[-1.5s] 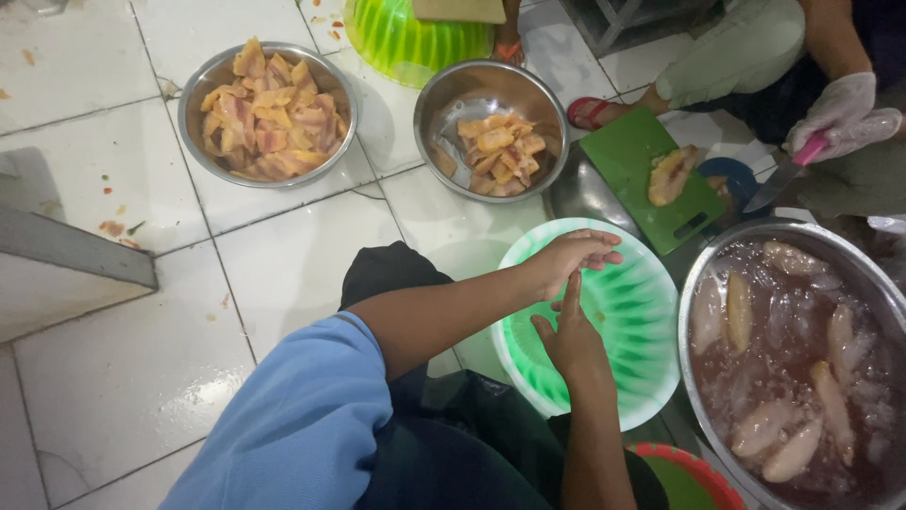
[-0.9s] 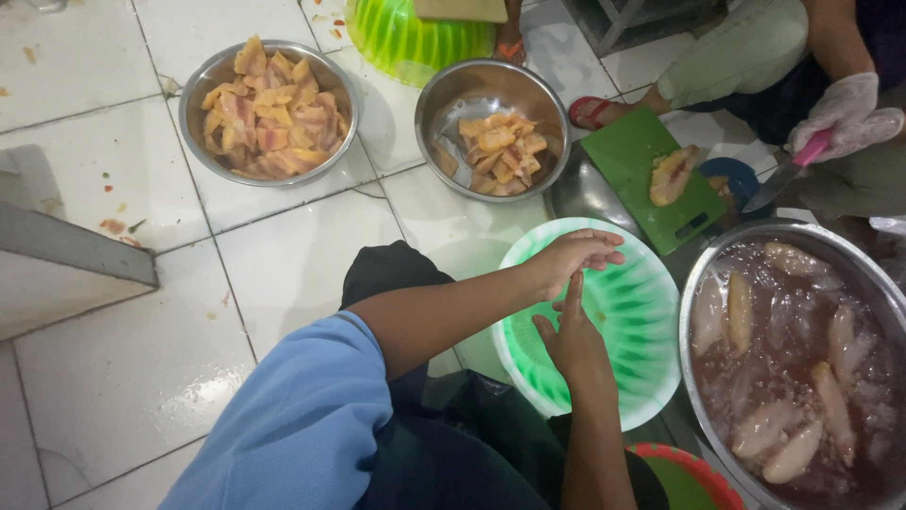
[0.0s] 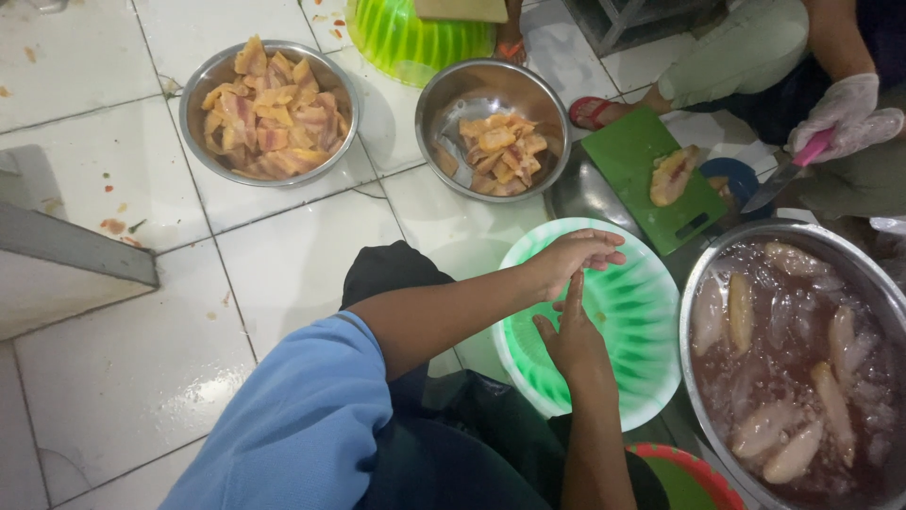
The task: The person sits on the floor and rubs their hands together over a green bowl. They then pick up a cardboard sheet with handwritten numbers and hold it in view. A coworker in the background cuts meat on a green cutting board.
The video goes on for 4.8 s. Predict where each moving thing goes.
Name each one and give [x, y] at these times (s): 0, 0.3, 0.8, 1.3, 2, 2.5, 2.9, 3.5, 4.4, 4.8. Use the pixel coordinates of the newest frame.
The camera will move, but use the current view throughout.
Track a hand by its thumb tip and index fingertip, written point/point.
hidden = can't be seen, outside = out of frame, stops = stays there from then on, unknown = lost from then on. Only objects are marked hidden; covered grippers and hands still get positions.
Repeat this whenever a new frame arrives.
left hand: [611, 247]/[622, 241] [611, 248]/[620, 242] [609, 248]/[617, 241] [607, 244]/[617, 238] [606, 243]/[613, 236] [590, 217]/[596, 203] [311, 128]/[308, 111] [294, 214]/[276, 192] [487, 200]/[471, 165] [557, 332]/[571, 313]
right hand: [537, 321]/[584, 276] [537, 321]/[584, 276] [535, 322]/[582, 277] [533, 320]/[580, 273] [530, 316]/[577, 270] [531, 312]/[577, 261] [540, 314]/[578, 261] [528, 316]/[556, 267] [545, 332]/[570, 289] [563, 339]/[583, 301]

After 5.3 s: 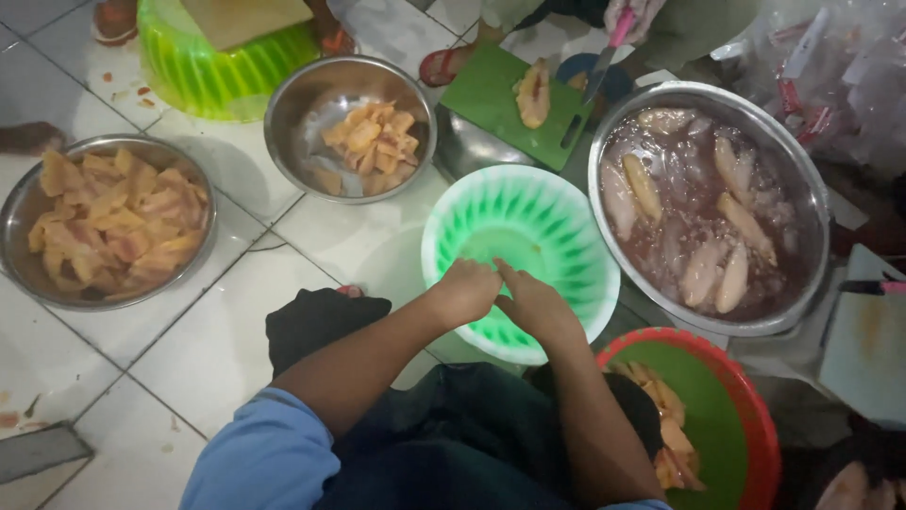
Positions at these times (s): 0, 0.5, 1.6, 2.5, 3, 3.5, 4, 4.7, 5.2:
left hand: [496, 310]/[501, 292] [490, 311]/[494, 297] [498, 302]/[494, 294] [507, 287]/[510, 284] [497, 286]/[494, 287] [493, 305]/[486, 302] [498, 301]/[488, 296] [504, 293]/[495, 287] [507, 288]/[500, 279]
right hand: [495, 300]/[496, 264] [487, 294]/[484, 265] [511, 288]/[494, 262] [525, 269]/[512, 239] [510, 272]/[503, 244] [495, 281]/[490, 259] [512, 282]/[499, 256] [504, 280]/[491, 253] [503, 279]/[486, 255]

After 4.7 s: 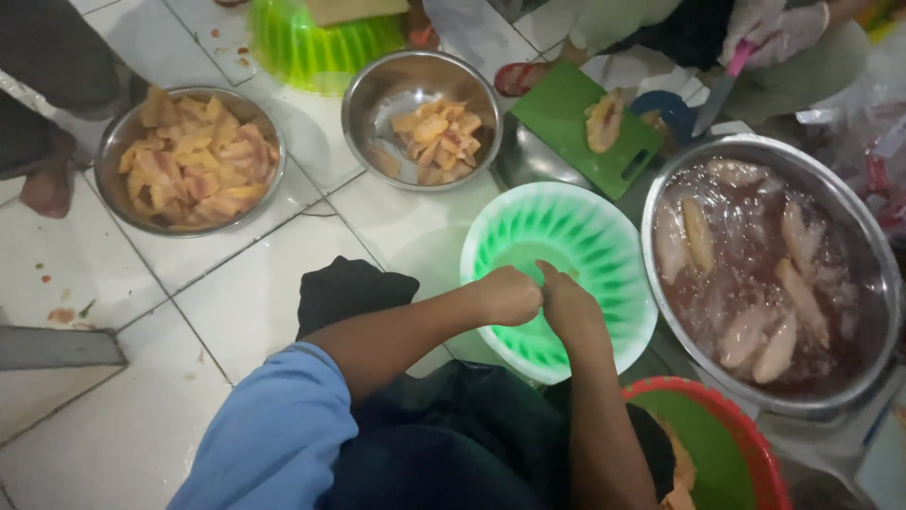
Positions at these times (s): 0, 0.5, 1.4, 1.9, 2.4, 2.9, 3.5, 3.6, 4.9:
torn cardboard sheet with handwritten numbers: hidden hidden hidden hidden outside [639, 310] [651, 268] [658, 278] [631, 300]
left hand: [541, 306]/[533, 298] [546, 302]/[540, 291] [132, 37]/outside outside outside/[3, 178] [640, 235]/[652, 251] [610, 264]/[622, 257] [613, 273]/[631, 258] [599, 294]/[608, 286]
right hand: [546, 292]/[538, 264] [545, 291]/[533, 265] [514, 279]/[517, 252] [558, 309]/[565, 285] [559, 314]/[564, 275] [694, 315]/[711, 340] [758, 315]/[837, 301] [775, 315]/[853, 300] [686, 302]/[707, 295]

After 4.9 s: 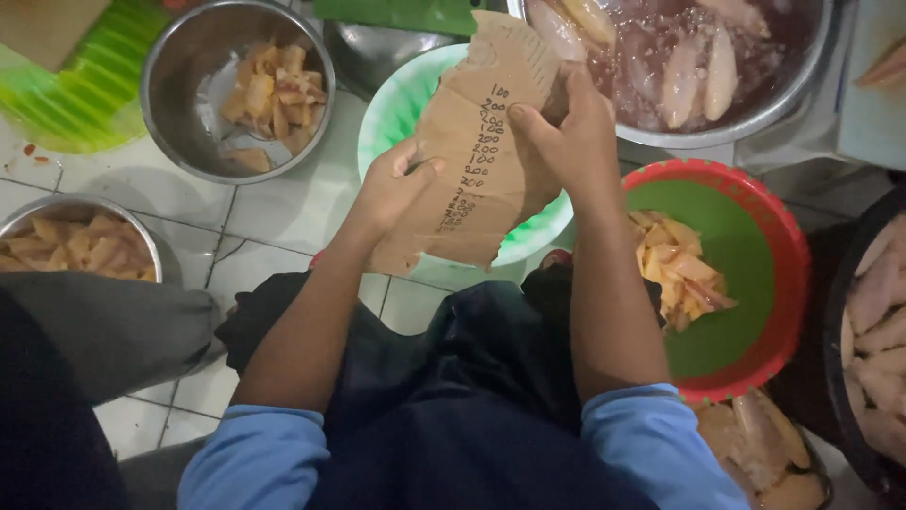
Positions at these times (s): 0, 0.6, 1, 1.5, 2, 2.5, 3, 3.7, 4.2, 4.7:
torn cardboard sheet with handwritten numbers: [474, 146] [478, 147] [477, 147] [474, 145] [470, 146] [467, 135] [464, 134] [458, 135] [456, 135] [449, 127]
left hand: [439, 162]/[451, 145] [439, 159]/[449, 142] [437, 159]/[448, 141] [436, 157]/[445, 143] [434, 157]/[445, 139] [420, 142]/[421, 147] [421, 142]/[429, 122] [417, 141]/[425, 131] [416, 142]/[412, 149] [411, 136]/[416, 126]
right hand: [520, 111]/[544, 85] [518, 126]/[542, 73] [511, 129]/[535, 65] [502, 138]/[542, 56] [510, 143]/[565, 31] [500, 122]/[596, 38] [491, 131]/[589, 41] [481, 144]/[572, 35] [476, 143]/[574, 38] [478, 145]/[561, 43]

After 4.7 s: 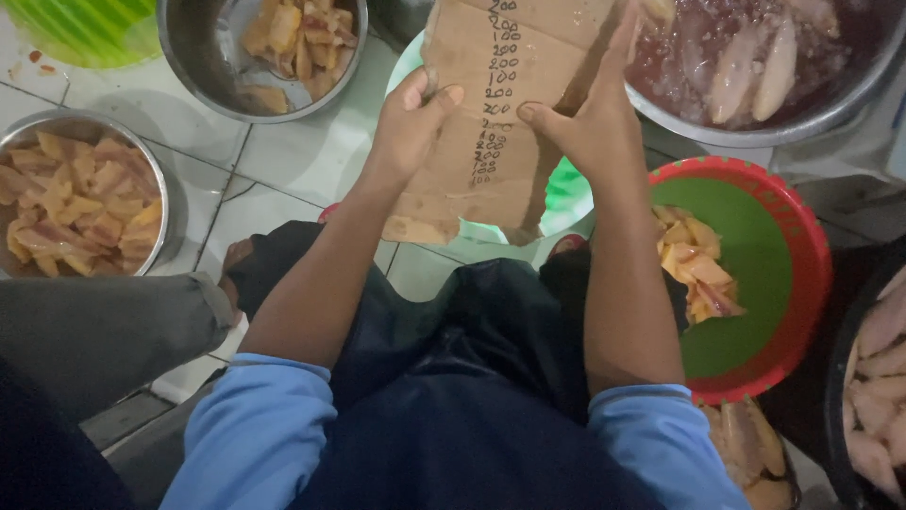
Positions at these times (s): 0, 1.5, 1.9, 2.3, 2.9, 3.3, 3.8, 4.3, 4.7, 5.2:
torn cardboard sheet with handwritten numbers: [500, 85] [491, 77] [494, 73] [495, 65] [489, 67] stops
left hand: [458, 88]/[464, 79] [458, 97]/[450, 81] [455, 109]/[451, 67] [456, 105]/[449, 48] [455, 114]/[432, 43] [451, 116]/[440, 50] [449, 120]/[435, 41] [453, 113]/[426, 45] [448, 115]/[439, 62] [452, 114]/[425, 39]
right hand: [526, 109]/[641, 3] [517, 126]/[615, 7] [523, 115]/[625, 6] [524, 119]/[618, 8] [515, 121]/[607, 14] [514, 118]/[594, 17] [512, 118]/[579, 31] [511, 117]/[590, 20] [510, 117]/[601, 9] [513, 119]/[600, 9]

